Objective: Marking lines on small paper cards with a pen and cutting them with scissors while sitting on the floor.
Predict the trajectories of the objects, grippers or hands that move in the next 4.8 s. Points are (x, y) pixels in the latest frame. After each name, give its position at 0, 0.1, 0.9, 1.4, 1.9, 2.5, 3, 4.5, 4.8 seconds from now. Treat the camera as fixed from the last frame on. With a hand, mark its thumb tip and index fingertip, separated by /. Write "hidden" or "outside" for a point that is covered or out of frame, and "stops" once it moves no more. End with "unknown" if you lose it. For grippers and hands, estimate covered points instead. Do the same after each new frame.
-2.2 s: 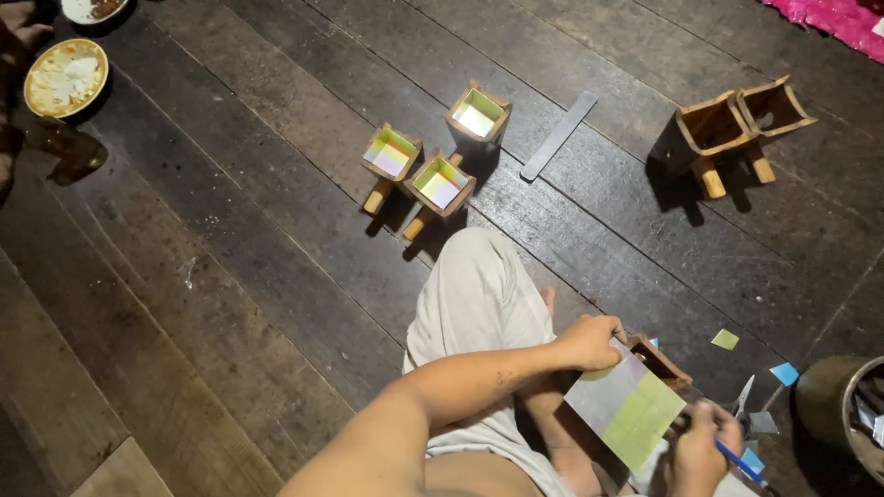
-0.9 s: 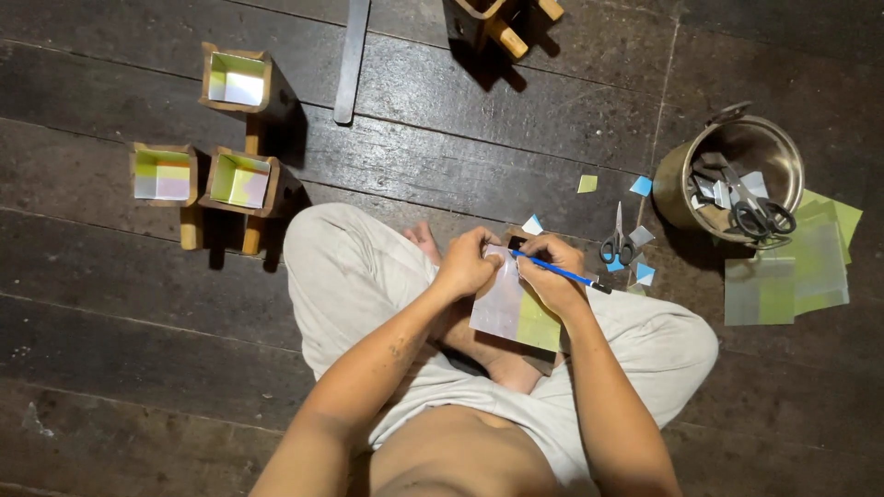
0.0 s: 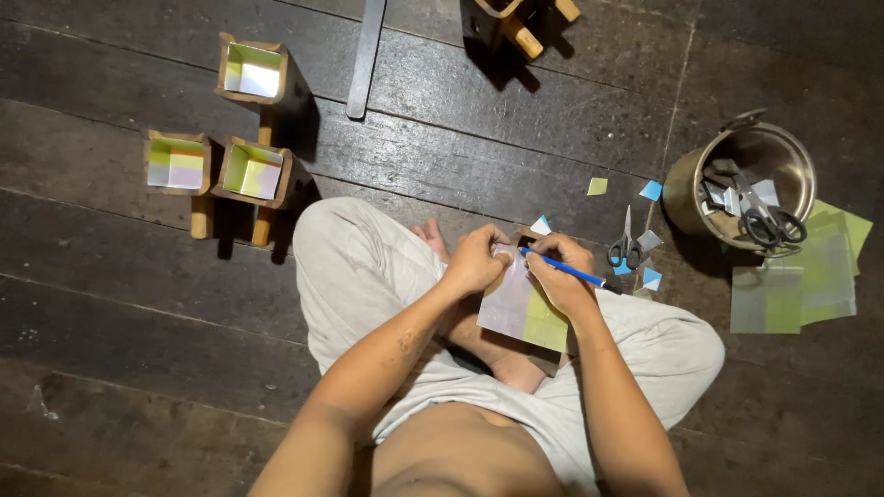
green and lilac card: (524, 304) (523, 306) (525, 303) (529, 297) (530, 299) (531, 297) (532, 297) (564, 218) (563, 229)
blue pen: (568, 269) (567, 271) (589, 280) (620, 293) (625, 295) (625, 290) (628, 291) (597, 286) (597, 286)
left hand: (507, 256)/(509, 244) (508, 257)/(508, 245) (509, 258)/(509, 246) (510, 257)/(510, 245) (513, 258)/(511, 246) (513, 256)/(512, 244) (514, 256)/(512, 244) (517, 264)/(498, 231) (520, 285)/(504, 225)
right hand: (532, 257)/(536, 256) (529, 259)/(535, 258) (543, 260)/(550, 260) (577, 276)/(583, 274) (579, 274)/(582, 274) (577, 274)/(582, 276) (579, 275)/(583, 278) (617, 261)/(626, 246) (617, 248)/(641, 241)

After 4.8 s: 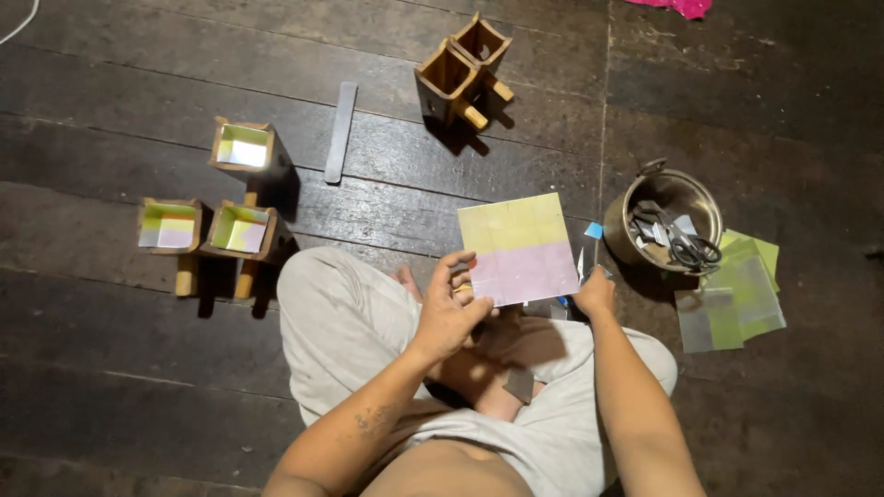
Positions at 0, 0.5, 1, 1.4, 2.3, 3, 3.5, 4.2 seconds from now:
green and lilac card: (518, 250) (535, 259) (536, 258) (552, 261) stops
black-handled scissors: (581, 272) (572, 371) (517, 413) (533, 362) (536, 361) (535, 359) (533, 352) (527, 349)
left hand: (490, 300)/(470, 253) (498, 320)/(487, 256) (496, 319)/(483, 254) (512, 326)/(500, 259) (518, 326)/(500, 263) (519, 324)/(502, 261) (519, 324)/(502, 262) (514, 318)/(502, 270)
right hand: (570, 282)/(590, 275) (574, 388)/(569, 345) (506, 442)/(511, 396) (519, 402)/(504, 349) (513, 390)/(503, 341) (508, 384)/(503, 349) (499, 380)/(506, 358) (504, 377)/(501, 350)

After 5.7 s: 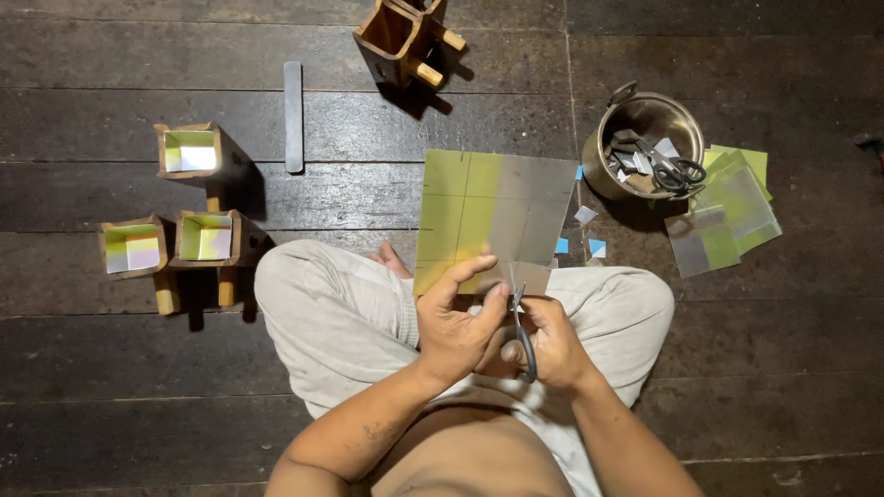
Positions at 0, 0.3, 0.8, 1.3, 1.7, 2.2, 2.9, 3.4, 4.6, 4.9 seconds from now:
green and lilac card: (495, 225) (493, 223) (495, 219) (494, 216) (547, 240) (521, 211) (528, 215) (524, 215) (525, 208) (510, 211)
black-handled scissors: (521, 329) (520, 326) (522, 322) (535, 323) (621, 263) (517, 326) (519, 327) (517, 327) stops
left hand: (512, 292)/(500, 268) (511, 292)/(498, 265) (513, 290)/(497, 260) (512, 289)/(449, 233) (496, 294)/(493, 260) (497, 285)/(488, 238) (503, 291)/(496, 245) (501, 290)/(494, 244) (503, 290)/(493, 246) (486, 274)/(484, 241)
right hand: (496, 352)/(490, 321) (490, 355)/(492, 325) (487, 346)/(497, 330) (510, 348)/(512, 307) (556, 269)/(596, 257) (495, 359)/(491, 317) (498, 348)/(494, 318) (488, 361)/(491, 330) (485, 344)/(499, 327) (484, 345)/(500, 327)

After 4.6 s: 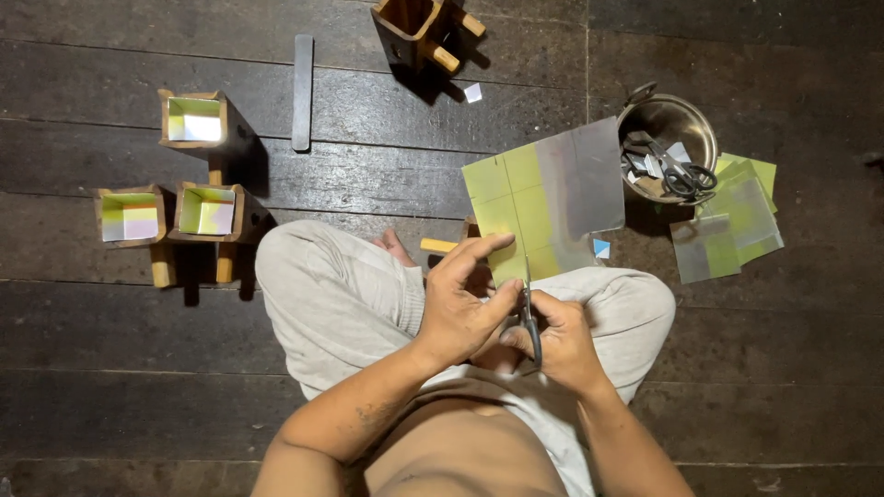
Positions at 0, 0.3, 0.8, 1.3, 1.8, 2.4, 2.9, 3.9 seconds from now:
green and lilac card: (547, 202) (531, 204) (498, 203) (503, 205) (509, 207) (508, 204) (502, 199) (534, 200)
left hand: (519, 285)/(512, 239) (502, 267)/(502, 233) (507, 269)/(499, 229) (518, 275)/(506, 229) (520, 279)/(508, 238) (521, 277)/(508, 235) (515, 276)/(464, 209) (503, 265)/(495, 214)
right hand: (494, 338)/(509, 322) (492, 339)/(509, 321) (489, 343)/(494, 315) (501, 337)/(499, 309) (498, 346)/(493, 312) (495, 330)/(504, 318) (490, 347)/(502, 316) (514, 328)/(499, 293)

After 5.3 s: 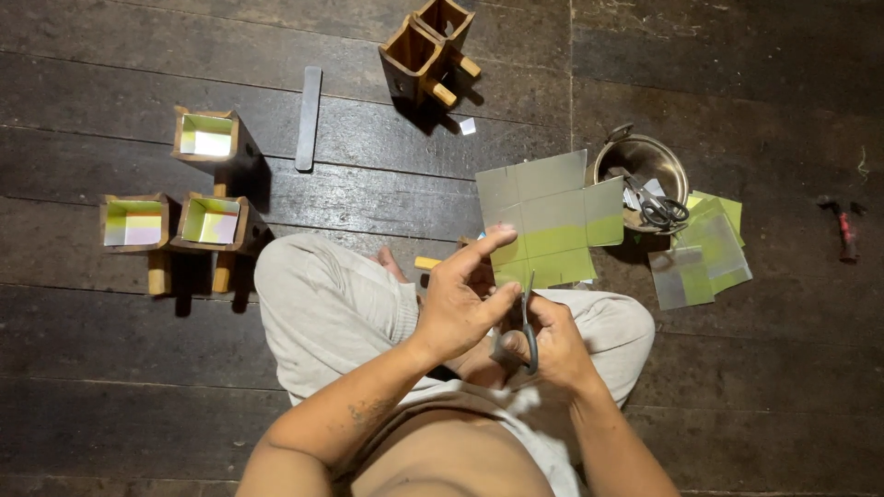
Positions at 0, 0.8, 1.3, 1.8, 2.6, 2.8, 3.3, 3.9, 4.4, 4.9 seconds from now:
green and lilac card: (546, 221) (533, 215) (503, 217) (507, 208) (511, 206) (513, 205) (519, 204) (546, 233) (501, 176) (554, 274)
black-handled scissors: (528, 323) (525, 312) (514, 319) (523, 312) (526, 311) (527, 308) (532, 311) (606, 277) (601, 313) (652, 268)
left hand: (514, 290)/(513, 234) (512, 279)/(507, 228) (508, 259)/(504, 233) (518, 272)/(510, 231) (525, 276)/(517, 233) (525, 276)/(519, 232) (531, 276)/(520, 230) (512, 279)/(507, 235) (483, 254)/(465, 192) (508, 332)/(510, 241)
right hand: (492, 344)/(501, 329) (493, 327)/(509, 322) (486, 341)/(487, 316) (494, 329)/(489, 298) (502, 330)/(498, 308) (500, 330)/(505, 312) (498, 316)/(510, 310) (543, 262)/(613, 250) (569, 286)/(613, 299) (602, 262)/(640, 241)

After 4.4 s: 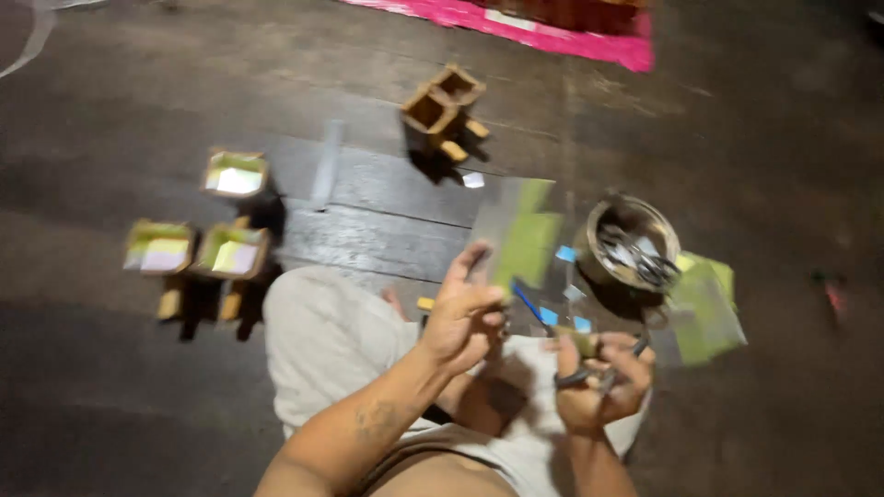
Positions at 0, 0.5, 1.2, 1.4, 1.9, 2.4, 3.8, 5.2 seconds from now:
green and lilac card: (517, 235) (558, 326) (538, 291) (548, 295) (516, 251) (527, 258) (533, 261) (487, 243)
black-handled scissors: (601, 364) (646, 326) (621, 335) (632, 328) (555, 352) (512, 348) (514, 353) (502, 362)
left hand: (497, 301)/(483, 246) (515, 375)/(518, 294) (497, 319)/(479, 274) (489, 324)/(489, 292) (478, 312)/(463, 238) (489, 316)/(470, 238) (494, 321)/(478, 236) (484, 293)/(482, 258)
right hand: (571, 338)/(612, 351) (601, 318)/(635, 302) (582, 325)/(611, 307) (597, 318)/(630, 306) (558, 337)/(543, 321) (495, 362)/(492, 338) (494, 368)/(495, 343) (482, 388)/(478, 356)

